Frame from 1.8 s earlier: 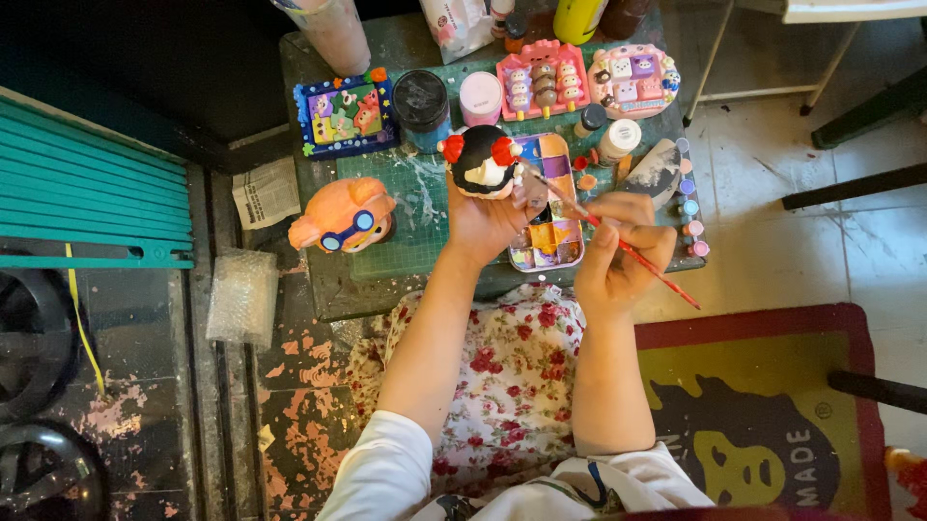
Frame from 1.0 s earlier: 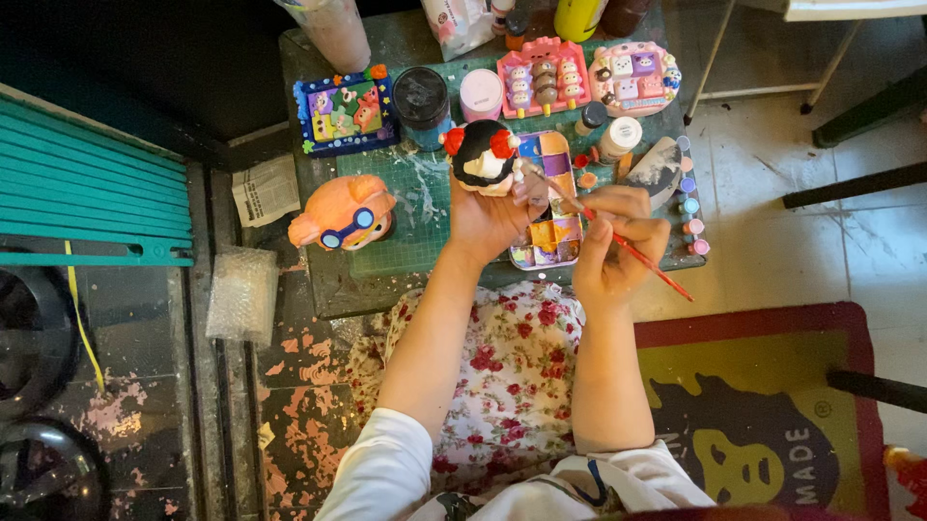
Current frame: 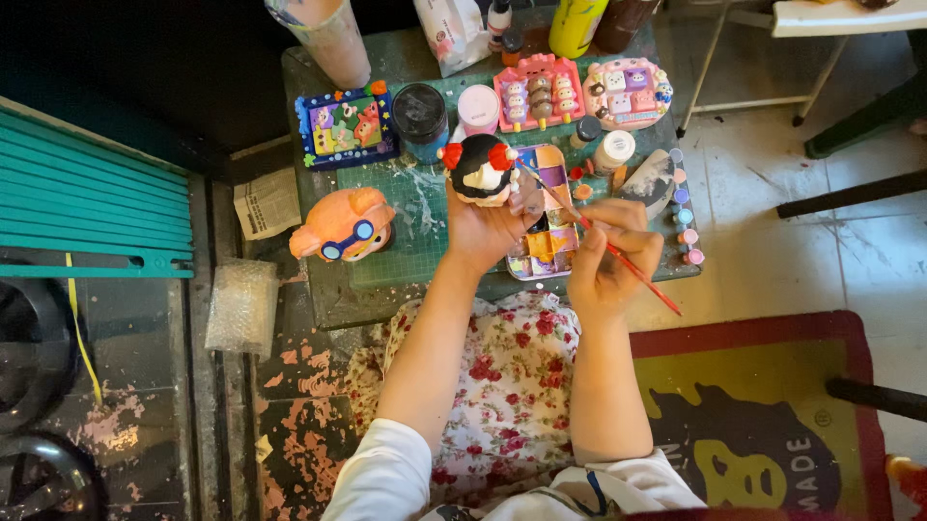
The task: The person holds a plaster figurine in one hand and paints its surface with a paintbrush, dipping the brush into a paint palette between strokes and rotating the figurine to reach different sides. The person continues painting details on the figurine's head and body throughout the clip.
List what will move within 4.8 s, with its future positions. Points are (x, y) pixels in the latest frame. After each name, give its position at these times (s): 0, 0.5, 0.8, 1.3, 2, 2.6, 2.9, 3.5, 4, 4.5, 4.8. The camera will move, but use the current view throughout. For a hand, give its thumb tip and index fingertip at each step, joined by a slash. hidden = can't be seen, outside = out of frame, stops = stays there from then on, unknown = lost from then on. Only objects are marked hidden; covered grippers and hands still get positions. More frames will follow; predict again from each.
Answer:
black-haired plaster figurine with red bows: (479, 171) (486, 159) (500, 153) (522, 159) (525, 165) (539, 164) (547, 157) (545, 153) (513, 140) (487, 129) (493, 131)
thin red paintbrush: (597, 236) (637, 219) (604, 191) (613, 187) (621, 187) (638, 198) (647, 196) (636, 186) (685, 221) (654, 194) (635, 189)
left hand: (458, 158)/(508, 174) (454, 162)/(505, 173) (471, 169)/(514, 162) (491, 170)/(538, 175) (493, 169)/(550, 169) (480, 161)/(534, 152) (527, 200)/(536, 165) (529, 184)/(535, 158) (488, 159)/(525, 158) (466, 151)/(495, 145) (473, 151)/(503, 147)
right hand: (592, 225)/(611, 233) (625, 201)/(613, 193) (506, 215)/(577, 200) (507, 195)/(577, 190) (515, 196)/(578, 197) (522, 196)/(593, 208) (529, 195)/(602, 204) (532, 184)/(588, 194) (710, 195)/(688, 173) (635, 183)/(633, 186) (622, 182)/(622, 189)

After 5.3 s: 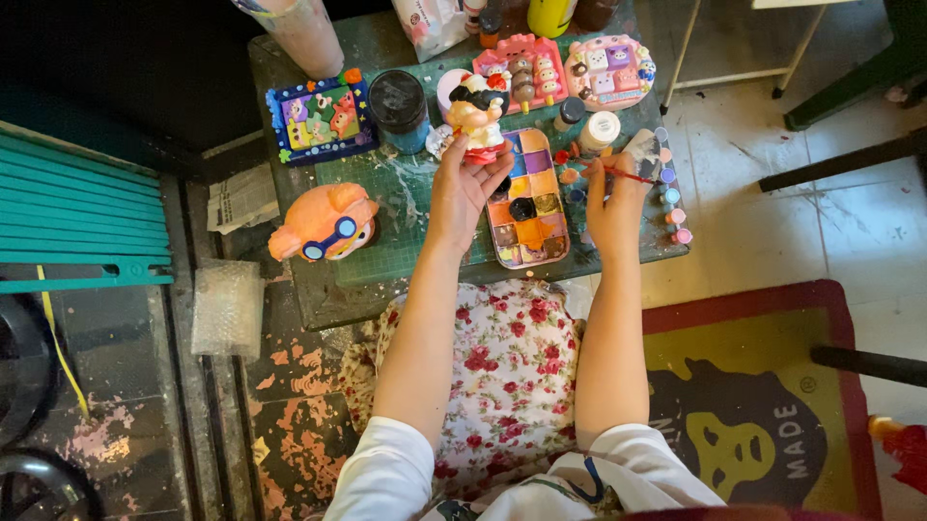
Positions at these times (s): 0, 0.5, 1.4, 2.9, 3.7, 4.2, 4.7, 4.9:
black-haired plaster figurine with red bows: (478, 119) (483, 120) (501, 132) stops
thin red paintbrush: (610, 169) (608, 170) (617, 199) (598, 205) (607, 199) stops
left hand: (459, 139)/(486, 135) (460, 140)/(490, 138) (480, 159)/(501, 144) stops
right hand: (597, 164)/(599, 168) (595, 166)/(598, 168) (603, 186)/(620, 191) (583, 186)/(594, 189) (595, 180)/(608, 193) stops

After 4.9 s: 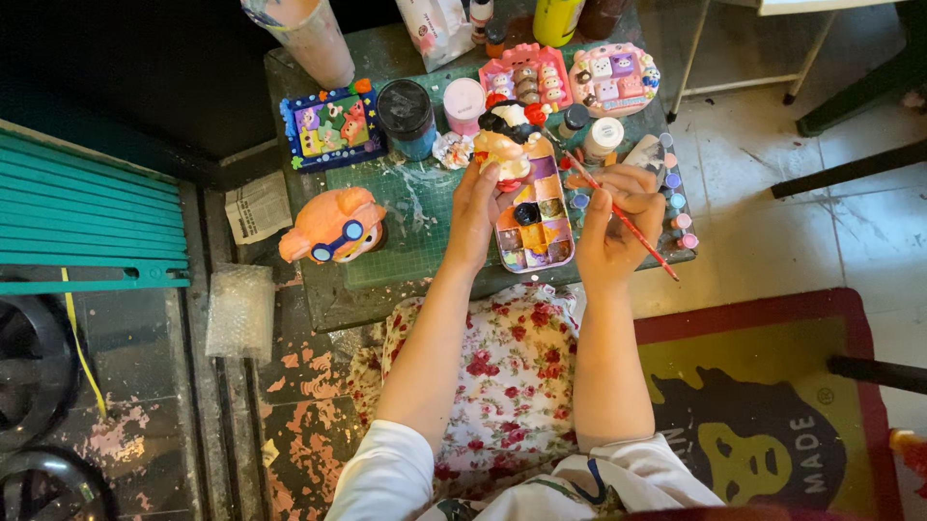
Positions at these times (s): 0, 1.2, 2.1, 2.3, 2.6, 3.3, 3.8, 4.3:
right hand: (597, 186)/(612, 199) (597, 189)/(612, 202) (611, 192)/(625, 209) (619, 189)/(630, 205) (617, 192)/(628, 206) stops

